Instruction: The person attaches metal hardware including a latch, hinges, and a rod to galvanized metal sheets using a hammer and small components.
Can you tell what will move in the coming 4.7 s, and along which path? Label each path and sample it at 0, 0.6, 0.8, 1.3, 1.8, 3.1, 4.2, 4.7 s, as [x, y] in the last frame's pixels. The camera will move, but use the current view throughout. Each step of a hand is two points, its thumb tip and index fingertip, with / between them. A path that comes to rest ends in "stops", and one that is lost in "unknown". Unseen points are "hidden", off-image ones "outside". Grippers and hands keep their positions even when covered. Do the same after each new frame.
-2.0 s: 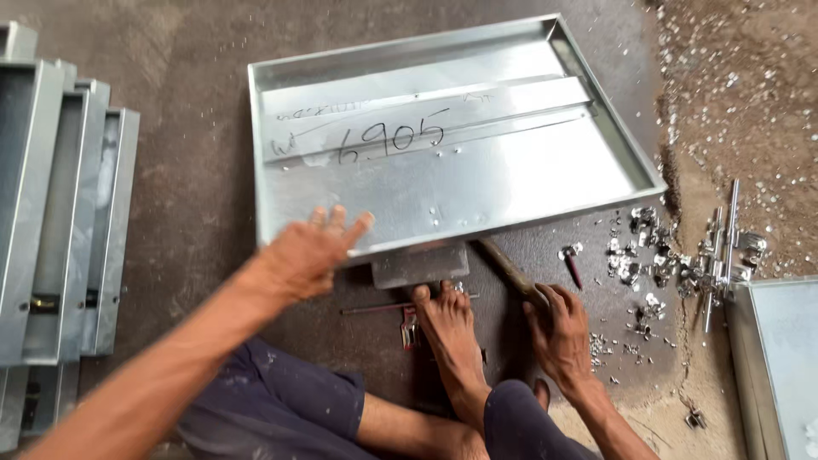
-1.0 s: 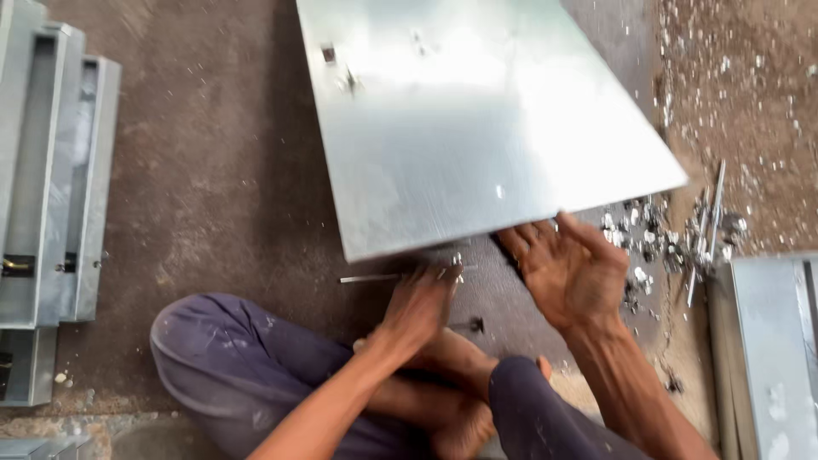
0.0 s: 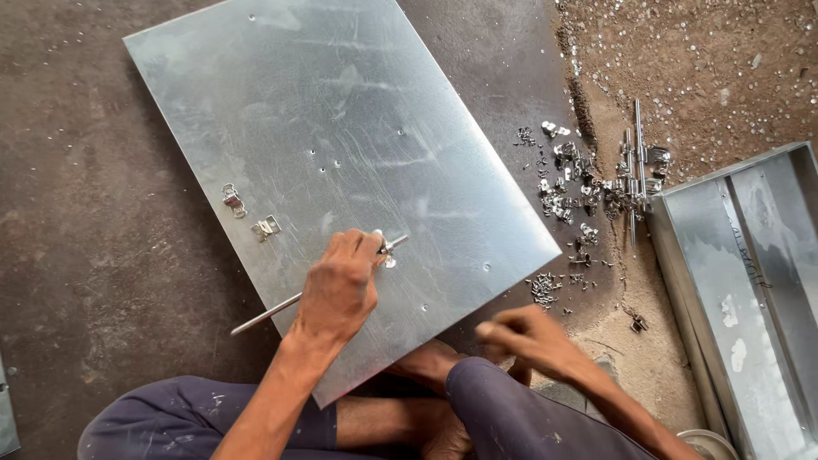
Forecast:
steel latch rod with hasp and bracket: [320, 286] [324, 259] [324, 259] [329, 267] [342, 172] [291, 177] stops
left hand: [384, 256]/[383, 237] [391, 276]/[380, 246] [379, 260]/[360, 224] [379, 261]/[378, 236] [398, 164]/[404, 159] [333, 157]/[327, 153] stops
right hand: [487, 331]/[493, 347] [542, 138]/[543, 130] [525, 139]/[526, 132] [524, 123]/[523, 118] [529, 133]/[535, 130] [340, 136]/[330, 140] [340, 153]/[341, 144] [340, 151]/[352, 127]

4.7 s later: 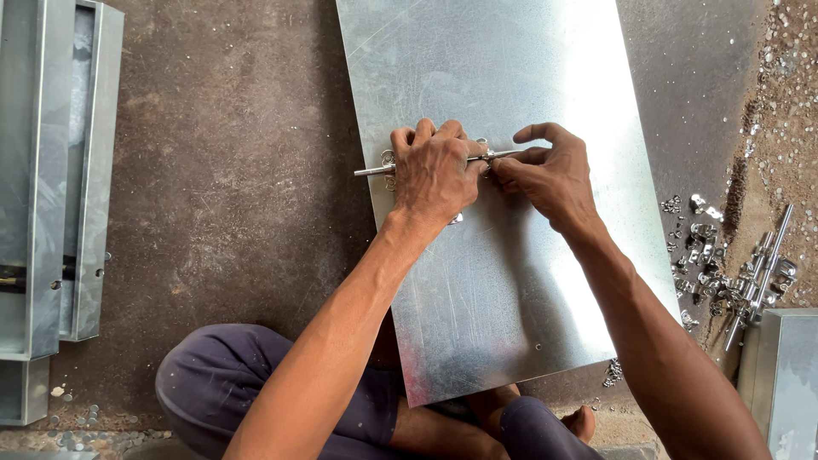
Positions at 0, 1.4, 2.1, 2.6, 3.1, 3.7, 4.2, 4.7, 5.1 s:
galvanized metal tray panel marked 6.905: [501, 172] [503, 184] outside [481, 169] [454, 150] [441, 86] [435, 138] [424, 142] [429, 131]
ball-peen hammer with wooden handle: hidden hidden outside outside outside outside [679, 374] [656, 413] [708, 306]
steel latch rod with hasp and bracket: [437, 162] [435, 171] [487, 258] [525, 321] [515, 296] [467, 237] [475, 301] [488, 307] [484, 303]
left hand: [482, 167]/[483, 151] [410, 239]/[376, 201] unknown
right hand: [500, 161]/[517, 137] [489, 172]/[475, 154] outside [545, 253]/[510, 222] [554, 227]/[497, 223] [458, 210]/[487, 182] [568, 293]/[607, 268] [651, 413]/[641, 386] [598, 329]/[575, 328]

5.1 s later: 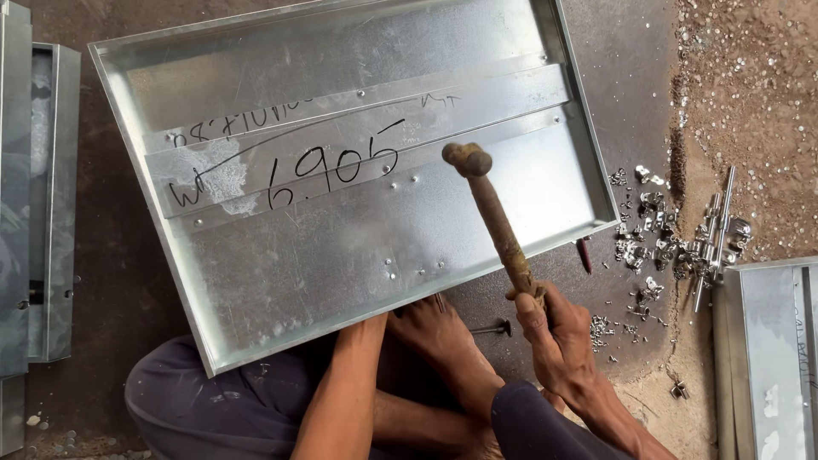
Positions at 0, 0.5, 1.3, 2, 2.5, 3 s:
galvanized metal tray panel marked 6.905: [364, 160] [364, 168] [386, 174] [407, 152] [411, 155] [431, 147]
ball-peen hammer with wooden handle: [498, 227] [537, 190] [584, 171] [552, 155] [499, 238] [668, 219]
steel latch rod with hasp and bracket: [440, 304] [438, 306] [463, 311] [472, 291] stops
left hand: [386, 236]/[385, 227] [389, 233]/[386, 225] [417, 231]/[410, 225] [447, 232]/[434, 224] [407, 291]/[452, 216] [406, 283]/[457, 214]
right hand: [527, 304]/[515, 310] [546, 290]/[532, 307] [541, 280]/[559, 244] [547, 253]/[568, 239] [517, 281]/[512, 299] [583, 291]/[557, 301]

